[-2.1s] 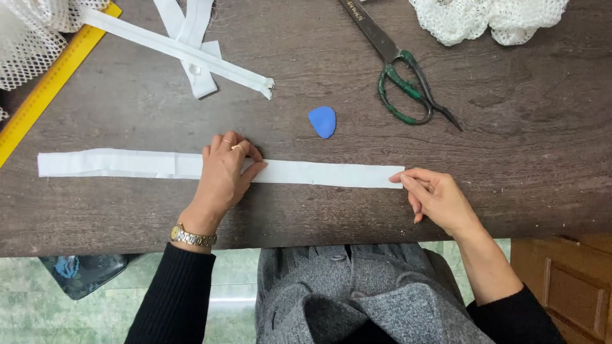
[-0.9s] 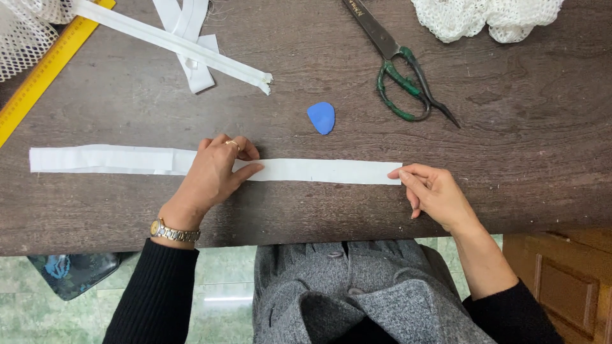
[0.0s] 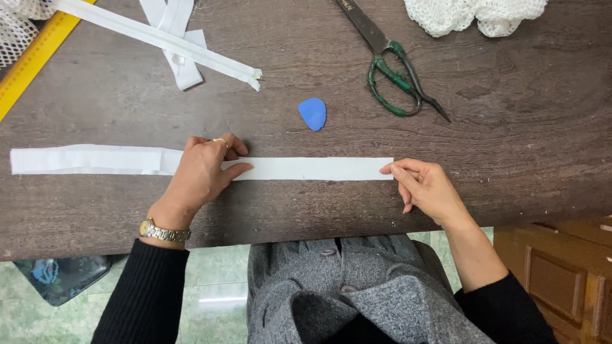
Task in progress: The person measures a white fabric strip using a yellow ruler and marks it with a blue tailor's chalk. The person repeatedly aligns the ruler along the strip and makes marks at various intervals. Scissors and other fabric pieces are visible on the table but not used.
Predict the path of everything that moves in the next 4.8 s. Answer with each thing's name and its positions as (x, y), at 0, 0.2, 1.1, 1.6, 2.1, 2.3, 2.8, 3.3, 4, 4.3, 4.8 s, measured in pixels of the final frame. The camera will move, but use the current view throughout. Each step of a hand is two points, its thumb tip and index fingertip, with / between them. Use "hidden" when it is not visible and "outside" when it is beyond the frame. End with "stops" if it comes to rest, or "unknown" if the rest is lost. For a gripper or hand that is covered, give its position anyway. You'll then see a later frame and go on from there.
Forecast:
yellow ruler: (31, 65) (31, 65) (31, 65) (31, 65) (31, 65) outside outside outside (279, 216) (279, 203) (280, 195)
white zipper: (159, 38) (159, 38) (159, 38) (159, 38) (159, 38) (159, 38) (167, 41) (139, 55) (168, 85) stops
left hand: (247, 170)/(242, 153) (248, 170)/(242, 153) (292, 169)/(295, 166) (292, 171)/(297, 166) (100, 109)/(92, 92) (2, 118)/outside (0, 108)/(1, 96) (114, 217)/(123, 192) (290, 216)/(303, 204) (289, 207)/(303, 197) (289, 202)/(301, 193)
right hand: (393, 168)/(384, 169) (393, 168)/(385, 170) (375, 152)/(362, 150) (363, 164)/(351, 163) (380, 150)/(369, 153) (369, 150)/(357, 157) (355, 150)/(344, 155) (430, 155)/(416, 154) (395, 208)/(401, 193) (398, 201)/(403, 187) (399, 196)/(404, 184)

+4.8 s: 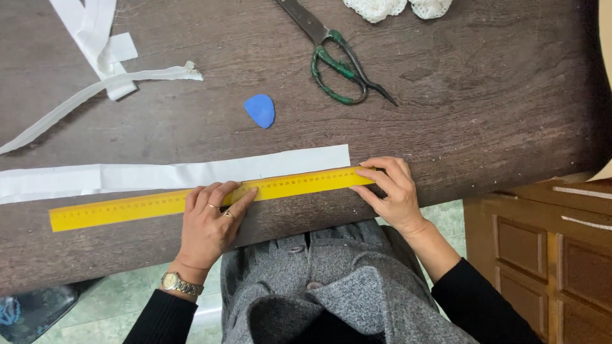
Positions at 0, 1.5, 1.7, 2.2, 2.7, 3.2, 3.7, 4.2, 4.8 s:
left hand: (244, 203)/(255, 192) (283, 226)/(299, 193) (284, 225)/(300, 193) (286, 225)/(300, 194) (285, 225)/(300, 193) (286, 224)/(300, 193) (284, 224)/(299, 193) (281, 225)/(299, 192) (287, 225)/(300, 192)
right hand: (354, 184)/(357, 171) (270, 154)/(275, 166) (274, 156)/(278, 169) (272, 157)/(276, 169) (271, 160)/(275, 170) (277, 156)/(279, 166) (295, 154)/(297, 163) (309, 150)/(310, 160) (333, 133)/(327, 145)

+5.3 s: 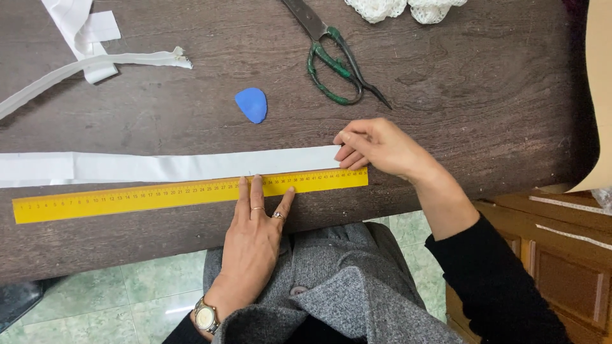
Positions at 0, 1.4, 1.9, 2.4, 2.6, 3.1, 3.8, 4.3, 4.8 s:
left hand: (272, 222)/(290, 189) (265, 228)/(279, 191) (268, 224)/(279, 191) (266, 226)/(280, 191) (266, 225)/(279, 191) (266, 226)/(280, 191) (270, 223)/(285, 192) (274, 218)/(288, 190) (248, 210)/(245, 185)
right hand: (342, 136)/(335, 148) (267, 146)/(268, 156) (268, 140)/(266, 149) (258, 148)/(256, 156) (256, 150)/(255, 158) (257, 152)/(255, 160) (285, 144)/(283, 152) (311, 141)/(308, 148) (331, 154)/(336, 165)

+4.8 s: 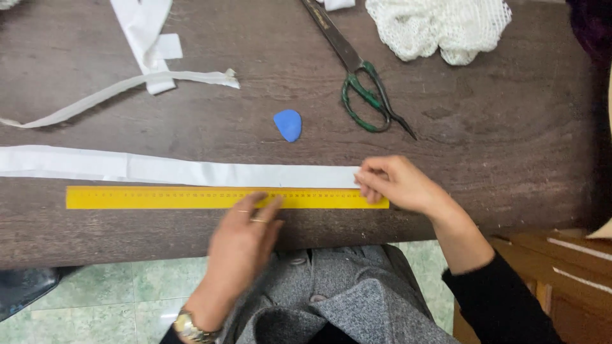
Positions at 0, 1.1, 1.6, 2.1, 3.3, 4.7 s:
yellow ruler: (229, 198) (218, 209) (160, 211) outside (86, 180) (102, 168)
blue tailor's chalk: (288, 125) (288, 125) (288, 125) (287, 124) (334, 154) (317, 178)
left hand: (275, 222)/(275, 199) (41, 197)/(45, 211) (131, 211)/(120, 205) outside (171, 188)/(185, 155) (181, 186)/(197, 160)
right hand: (357, 177)/(361, 189) (370, 208)/(374, 211) (378, 194)/(379, 202) (290, 135)/(300, 109) (331, 154)/(338, 148) (316, 176)/(320, 174)

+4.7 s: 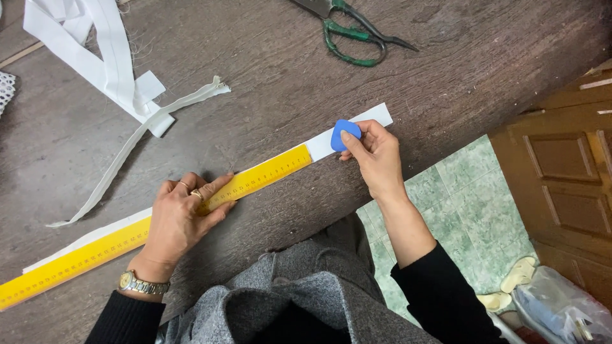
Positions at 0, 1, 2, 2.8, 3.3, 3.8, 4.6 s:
yellow ruler: (158, 223) (158, 226) (156, 228) (156, 231) (155, 232) (162, 246) (336, 255)
blue tailor's chalk: (345, 136) (330, 139) (328, 139) (316, 147) (323, 165) (325, 98) (329, 85)
left hand: (229, 206)/(230, 177) (230, 207)/(230, 179) (230, 207)/(231, 180) (230, 209)/(230, 182) (230, 210)/(230, 182) (211, 205)/(196, 177) (319, 208)/(297, 200)
right hand: (344, 134)/(346, 131) (328, 142)/(332, 136) (326, 142)/(330, 139) (317, 147)/(319, 140) (326, 162)/(326, 157) (325, 96)/(328, 92) (329, 88)/(324, 81)

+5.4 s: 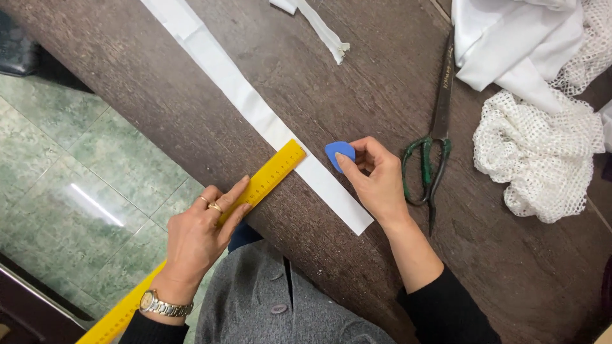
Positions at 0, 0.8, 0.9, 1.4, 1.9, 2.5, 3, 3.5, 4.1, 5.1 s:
yellow ruler: (185, 252) (185, 252) (186, 252) (185, 254) (185, 254) (187, 254) (187, 251) (189, 250) (189, 250) (265, 292)
blue tailor's chalk: (340, 156) (337, 156) (337, 157) (337, 157) (338, 156) (319, 163) (315, 164) (316, 165) (315, 167) (392, 215)
left hand: (245, 206)/(247, 181) (246, 205)/(250, 178) (246, 205)/(251, 178) (247, 205)/(251, 178) (248, 204)/(251, 179) (249, 204)/(252, 180) (250, 203)/(251, 179) (248, 203)/(251, 179) (249, 202)/(251, 179) (309, 261)/(310, 234)
right hand: (338, 156)/(344, 152) (337, 154)/(342, 152) (337, 154)/(341, 152) (337, 154)/(341, 152) (336, 155)/(341, 152) (318, 162)/(322, 162) (315, 163)/(318, 163) (315, 164)/(317, 163) (314, 164)/(315, 164) (392, 214)/(398, 221)

